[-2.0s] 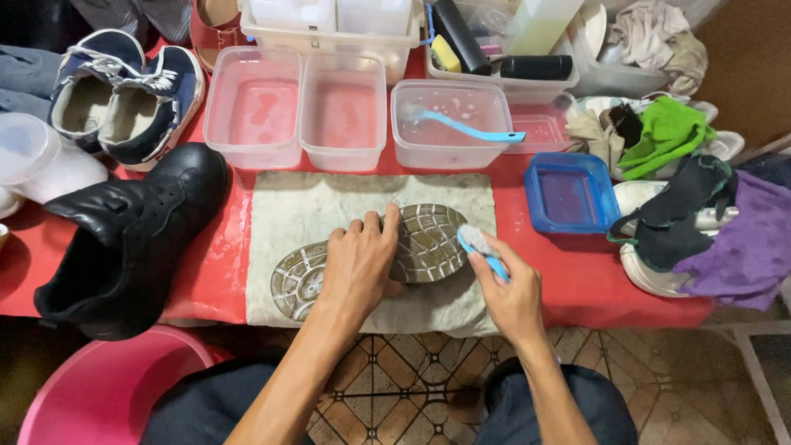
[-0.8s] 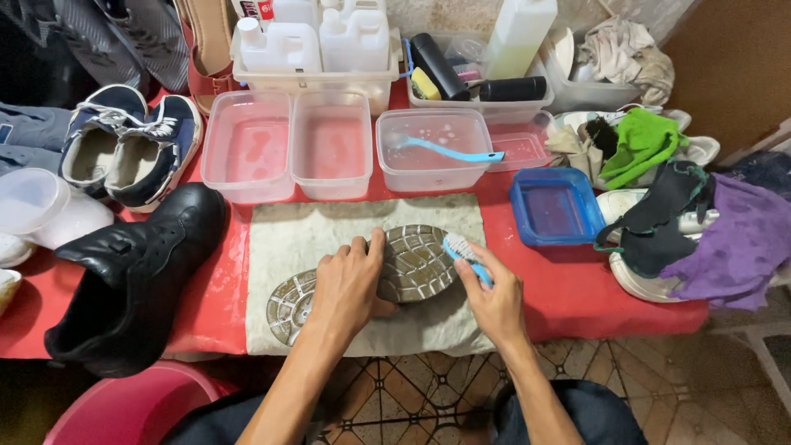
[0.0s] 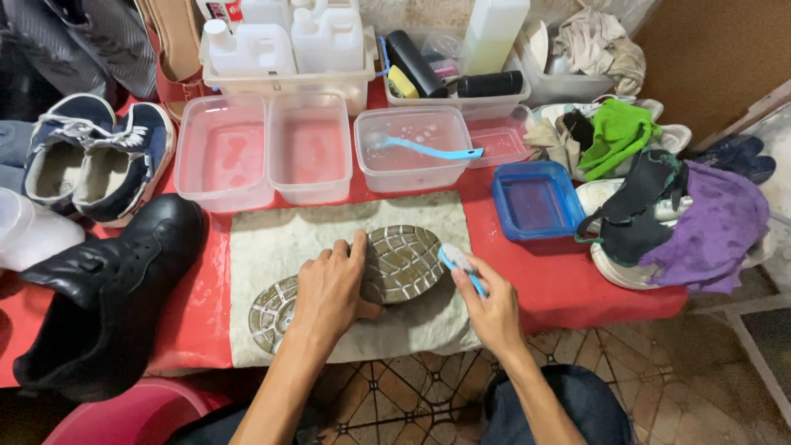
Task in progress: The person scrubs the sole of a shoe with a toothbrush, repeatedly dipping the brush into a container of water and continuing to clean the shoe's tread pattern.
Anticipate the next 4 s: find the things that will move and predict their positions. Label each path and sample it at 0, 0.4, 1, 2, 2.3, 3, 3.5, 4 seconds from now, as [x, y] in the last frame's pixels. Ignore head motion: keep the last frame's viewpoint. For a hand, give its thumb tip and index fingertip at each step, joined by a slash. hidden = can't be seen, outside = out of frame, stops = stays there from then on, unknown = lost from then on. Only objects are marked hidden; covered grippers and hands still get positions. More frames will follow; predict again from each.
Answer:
light blue scrub brush: [471, 277] [473, 293] [462, 271] [467, 288] [467, 288] [465, 288] [465, 287] [472, 285]

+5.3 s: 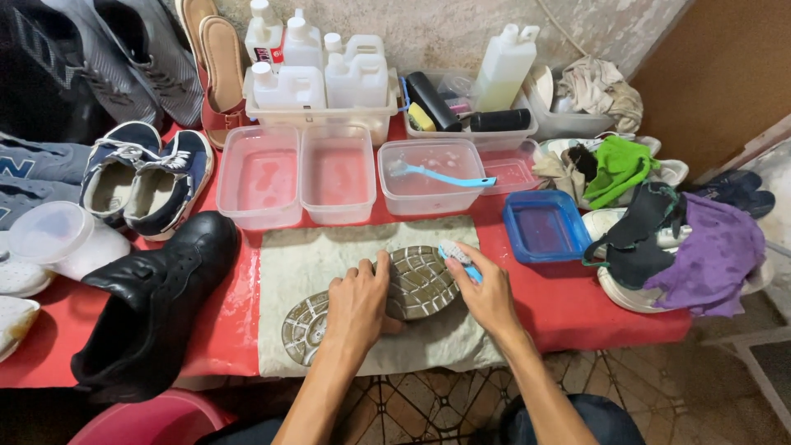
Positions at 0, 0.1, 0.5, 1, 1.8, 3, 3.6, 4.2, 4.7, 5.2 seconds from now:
light blue scrub brush: [470, 269] [484, 296] [487, 314] [484, 303] [479, 301] [464, 296] [475, 300] [451, 266] [454, 285] [450, 278]
right hand: [447, 265]/[451, 250] [459, 284]/[463, 269] [462, 301]/[467, 286] [466, 296]/[469, 276] [454, 298]/[460, 280] [446, 293]/[449, 268] [451, 293]/[451, 270] [428, 260]/[434, 241] [431, 275]/[441, 251] [427, 267]/[437, 248]

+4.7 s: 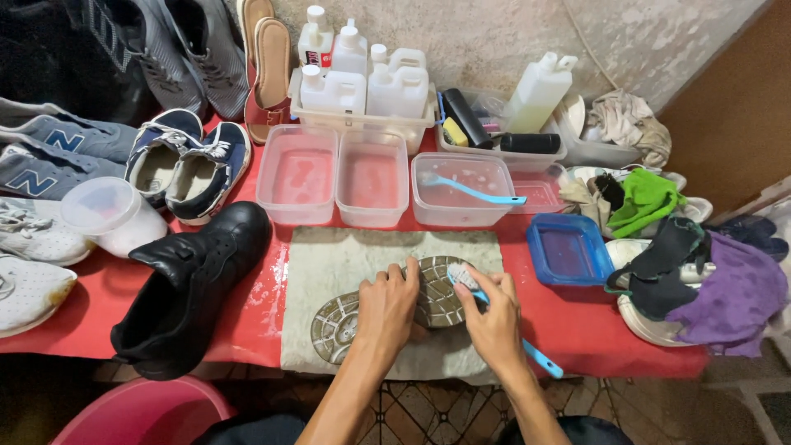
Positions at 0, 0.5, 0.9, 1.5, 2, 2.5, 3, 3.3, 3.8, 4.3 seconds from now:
light blue scrub brush: [481, 297] [477, 290] [493, 284] [480, 284] [478, 287] [479, 287] [492, 298] [482, 296] [485, 292] [509, 300]
right hand: [459, 285]/[470, 262] [456, 277]/[465, 259] [472, 271]/[481, 252] [462, 276]/[470, 260] [454, 277]/[467, 261] [456, 278]/[469, 262] [465, 288]/[477, 271] [456, 288]/[466, 272] [459, 287]/[471, 270] [477, 294]/[488, 278]

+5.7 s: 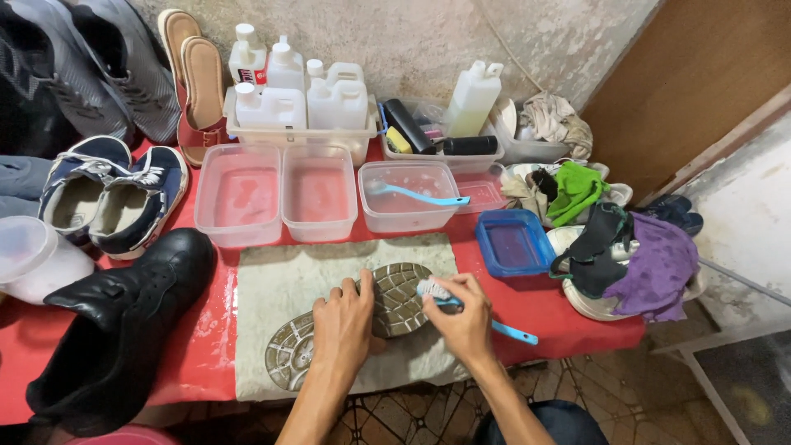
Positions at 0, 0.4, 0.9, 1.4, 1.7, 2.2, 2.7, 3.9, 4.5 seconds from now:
light blue scrub brush: [454, 302] [455, 306] [446, 296] [427, 276] [449, 288] [433, 280] [467, 315] stops
right hand: [426, 296]/[434, 277] [428, 300]/[434, 277] [417, 296]/[420, 270] [403, 273]/[408, 254] [421, 283]/[428, 264] [404, 274]/[413, 258] [441, 308]/[446, 290] [432, 315]/[436, 293] [438, 313]/[443, 296]

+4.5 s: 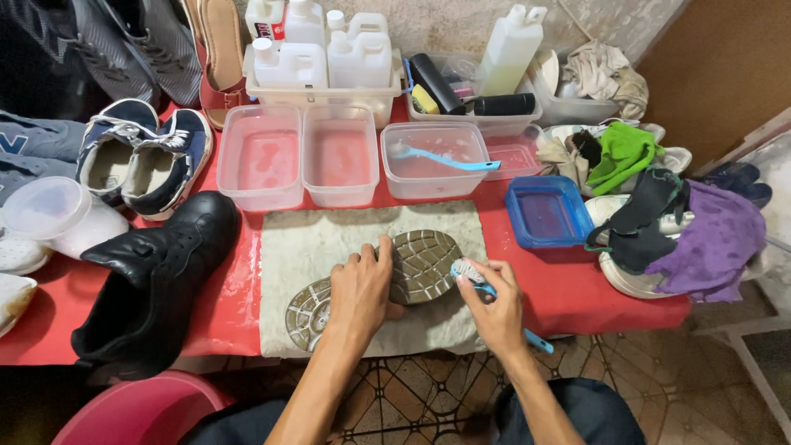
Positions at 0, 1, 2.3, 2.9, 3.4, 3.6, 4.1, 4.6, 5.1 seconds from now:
light blue scrub brush: [487, 288] [481, 290] [449, 270] [472, 284] [458, 279] [437, 249] [441, 271] [438, 269] [434, 250]
left hand: [397, 320]/[382, 242] [397, 318]/[381, 244] [391, 314]/[383, 241] [404, 316]/[384, 240] [407, 315]/[384, 241] [405, 314]/[383, 240] [405, 312]/[383, 241] [398, 304]/[383, 241] [399, 310]/[382, 241]
right hand: [459, 283]/[465, 266] [452, 286]/[460, 264] [427, 268]/[431, 243] [443, 283]/[448, 253] [429, 272]/[435, 245] [411, 243]/[421, 220] [417, 261]/[428, 239] [413, 255]/[424, 235] [410, 245]/[420, 222]

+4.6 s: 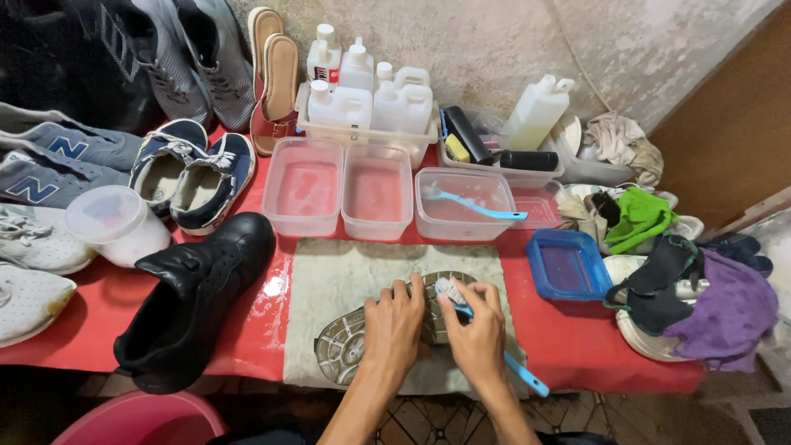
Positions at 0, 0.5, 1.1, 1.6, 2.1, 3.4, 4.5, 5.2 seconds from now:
light blue scrub brush: [465, 309] [461, 290] [475, 307] [488, 323] [501, 347] [492, 351] [460, 308] [451, 301]
left hand: [417, 339]/[411, 276] [418, 346]/[410, 276] [418, 356]/[412, 278] [423, 353]/[411, 278] [426, 351]/[411, 276] [425, 351]/[412, 278] [412, 349]/[405, 296] [409, 336]/[407, 293]
right hand: [441, 293]/[452, 275] [440, 283]/[449, 262] [453, 308]/[457, 283] [465, 323]/[470, 294] [478, 338]/[483, 313] [466, 344]/[472, 315] [436, 309]/[438, 282] [430, 296]/[437, 269]

